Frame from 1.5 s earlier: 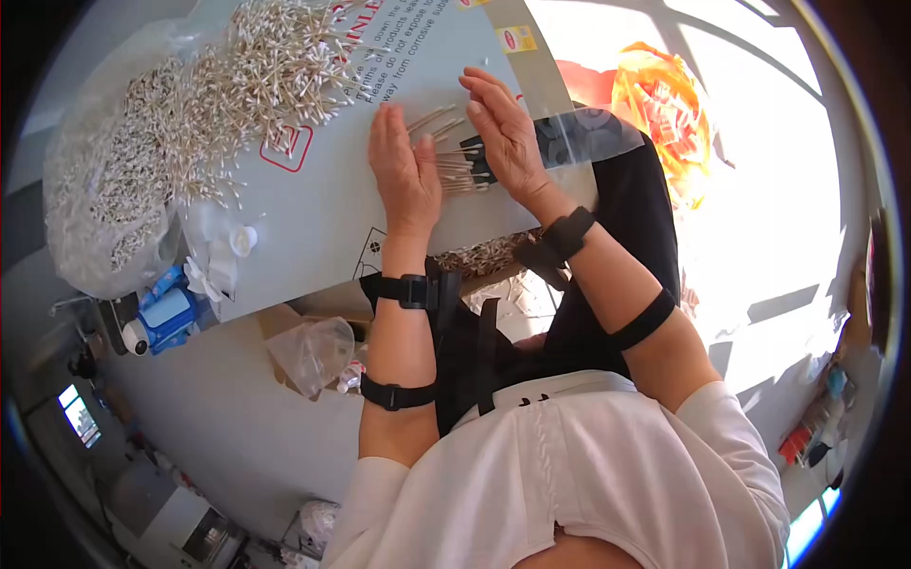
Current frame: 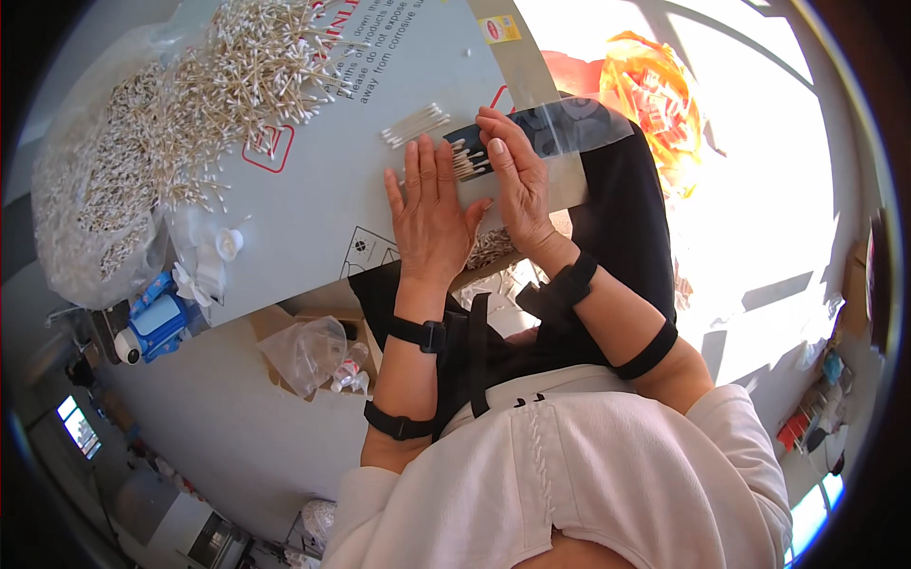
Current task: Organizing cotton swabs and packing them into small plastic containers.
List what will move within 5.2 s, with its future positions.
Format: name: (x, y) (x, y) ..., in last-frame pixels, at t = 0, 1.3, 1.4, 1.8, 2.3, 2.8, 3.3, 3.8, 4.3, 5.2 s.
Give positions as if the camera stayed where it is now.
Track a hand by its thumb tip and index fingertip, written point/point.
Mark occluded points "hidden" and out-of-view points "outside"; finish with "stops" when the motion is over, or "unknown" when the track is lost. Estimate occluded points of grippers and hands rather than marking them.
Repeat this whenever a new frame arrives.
row of cotton swabs: (455, 161) (444, 163) (452, 160) (442, 143) (440, 156) (441, 150) (439, 150) (446, 148) stops
left hand: (478, 198)/(444, 143) (380, 139)/(353, 113) (444, 163)/(389, 116) (466, 165)/(401, 122) (380, 126)/(371, 97) (389, 158)/(369, 123) (369, 136)/(354, 105) (450, 163)/(395, 117) (431, 127)/(379, 92) (413, 176)/(370, 151)
right hand: (495, 139)/(479, 120) (468, 92)/(459, 73) (510, 88)/(492, 75) (497, 134)/(485, 111) (450, 94)/(441, 75) (467, 122)/(466, 92) (462, 99)/(456, 77) (482, 98)/(467, 80) (460, 97)/(454, 77) (507, 147)/(503, 117)

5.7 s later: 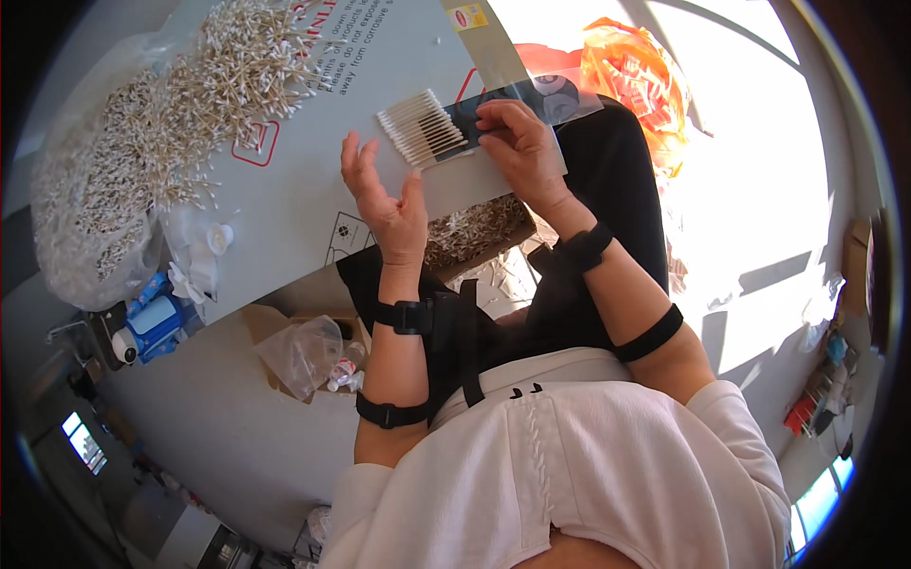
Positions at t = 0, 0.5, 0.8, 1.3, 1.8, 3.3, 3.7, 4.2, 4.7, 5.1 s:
left hand: (416, 168)/(374, 137) (453, 167)/(413, 123) (469, 174)/(415, 128) (471, 174)/(414, 129) unknown
right hand: (484, 139)/(476, 114) (475, 149)/(474, 132) (474, 147)/(469, 136) (472, 152)/(470, 138) (471, 151)/(467, 133) (461, 136)/(453, 129) (454, 123)/(449, 115) (447, 112)/(443, 104) (437, 113)/(437, 109) (436, 95)/(433, 88)

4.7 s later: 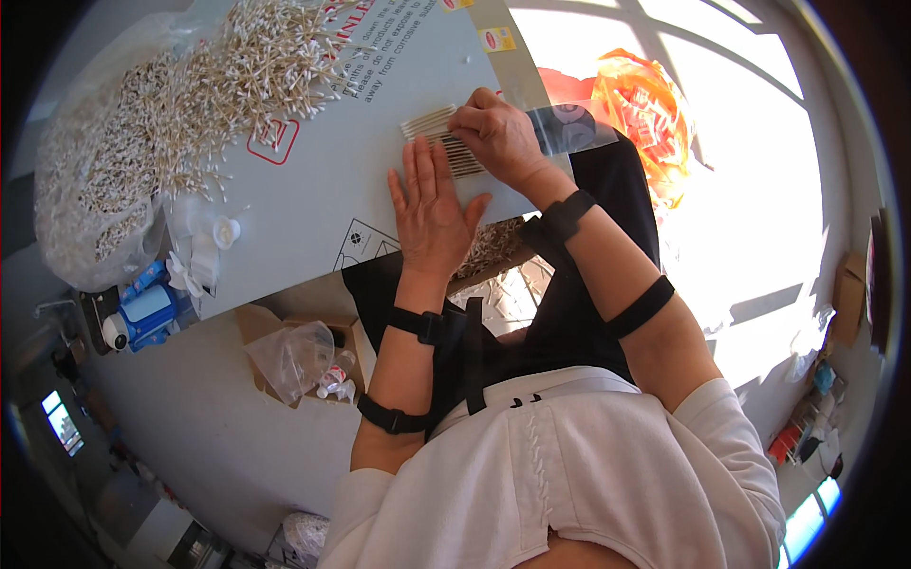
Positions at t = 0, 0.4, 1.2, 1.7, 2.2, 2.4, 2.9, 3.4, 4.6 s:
row of cotton swabs: (446, 145) (450, 149) (455, 154) (460, 149) (482, 139) (493, 134) (502, 131) (516, 135) (523, 132)
small clear plastic bag: (574, 128) (574, 128) (574, 128) (574, 128) (573, 124) (567, 122) (551, 131) stops
single cotton swab: hidden (428, 115) (414, 89) stops
left hand: (483, 192)/(435, 143) (476, 186)/(440, 135) (477, 185)/(438, 135) (481, 181)/(438, 131) (508, 171)/(462, 121) (521, 164)/(476, 114) (534, 158)/(482, 112) (546, 167)/(501, 116) (560, 167)/(519, 115)
right hand: (456, 131)/(456, 127) (457, 112)/(455, 106) (477, 178)/(451, 138) (495, 158)/(483, 130) (537, 140)/(545, 132) (528, 140)/(531, 136) (532, 131)/(540, 118) (532, 127)/(541, 116) (526, 128)/(548, 133)

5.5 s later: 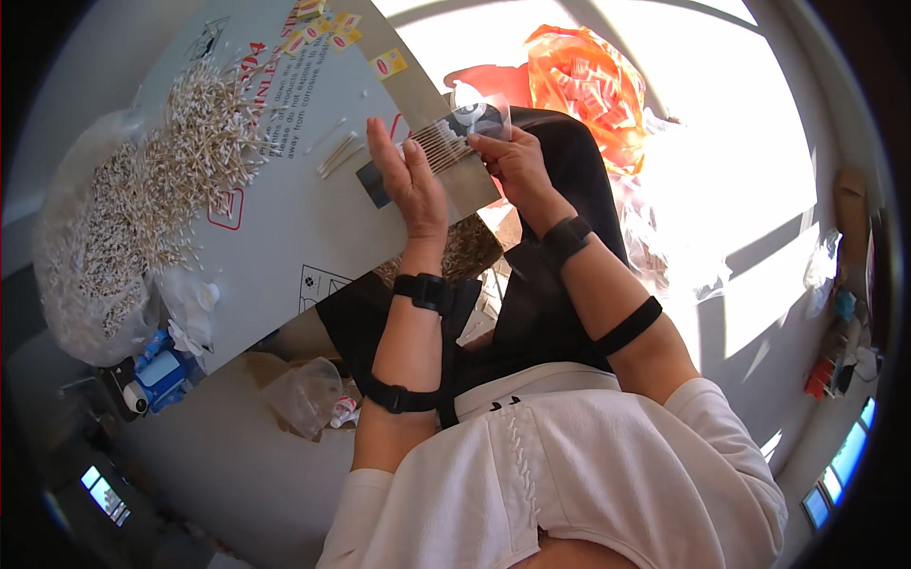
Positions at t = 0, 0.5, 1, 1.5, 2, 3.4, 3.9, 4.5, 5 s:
yellow label card: (389, 63) (389, 63) (389, 63) (389, 63) (402, 85) (424, 152) (434, 156) (432, 149) (437, 148)
left hand: (409, 141)/(375, 117) (410, 139)/(379, 116) (402, 136)/(373, 117) (380, 101)/(364, 86) (394, 82)/(379, 80) (405, 140)/(397, 148) (415, 143)/(410, 150) (439, 154)/(392, 126) unknown
right hand: (470, 134)/(473, 132) (466, 133)/(468, 132) (466, 133)/(469, 135) (481, 123)/(484, 131) (485, 111)/(484, 121) (460, 126)/(460, 125) (457, 127)/(459, 126) (460, 121)/(456, 124) (461, 118)/(455, 120)

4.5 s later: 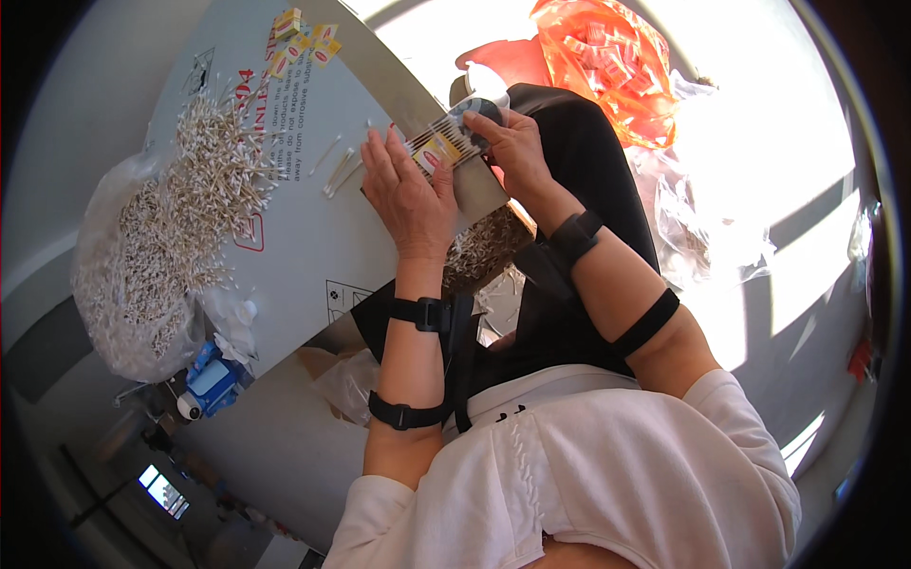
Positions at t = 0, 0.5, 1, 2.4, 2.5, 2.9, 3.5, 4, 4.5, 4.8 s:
yellow label card: (436, 154) (442, 151) (444, 151) (450, 143) stops
right hand: (463, 117)/(461, 121) (464, 115)/(459, 117) (463, 116)/(461, 122) (491, 125)/(496, 131) (497, 146)/(503, 153) (476, 180)/(475, 167) (500, 109)/(517, 98) (467, 100)/(465, 115) (468, 100)/(471, 123) (471, 98)/(471, 121)

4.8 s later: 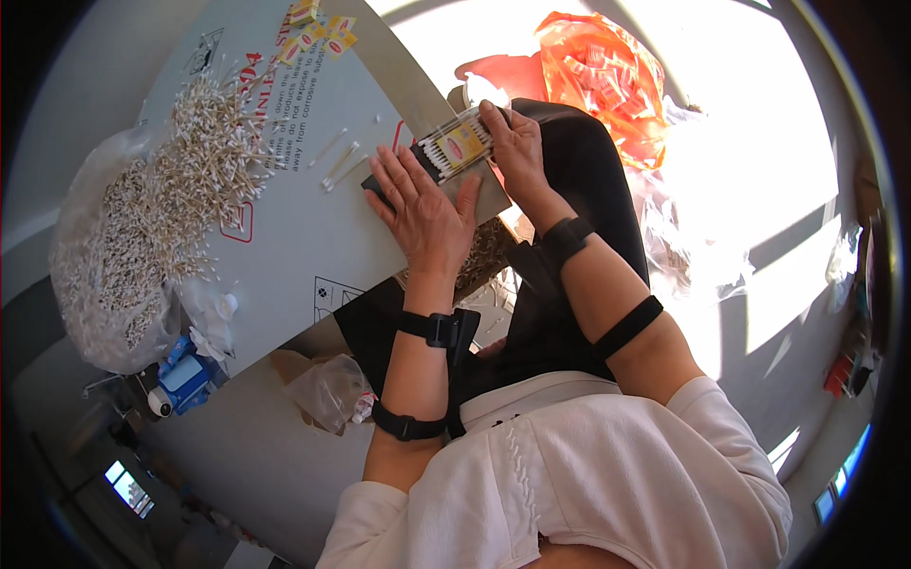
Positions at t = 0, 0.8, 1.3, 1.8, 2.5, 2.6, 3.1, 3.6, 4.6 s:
small bunch of cotton swabs: (343, 166) (343, 166) (338, 169) (338, 232) stops
pair of cotton swabs: hidden hidden hidden hidden (265, 196) (294, 192) (328, 201) stops
few loose cotton swabs: hidden hidden hidden hidden hidden hidden (282, 182) (265, 189) (265, 189)
left hand: (475, 178)/(398, 149) (452, 179)/(386, 151) (355, 177)/(345, 170) (314, 196)/(294, 199) (293, 200)/(293, 209) (313, 203)/(311, 207) (280, 186)/(276, 173) (319, 220)/(310, 222) (302, 234)/(296, 235)
right hand: (478, 104)/(474, 127) (485, 104)/(483, 115) (379, 173)/(370, 154) (375, 211)/(360, 189) (375, 217)/(364, 199) (375, 217)/(365, 199) (374, 218)/(357, 200) (369, 221)/(354, 199) (374, 224)/(365, 204)

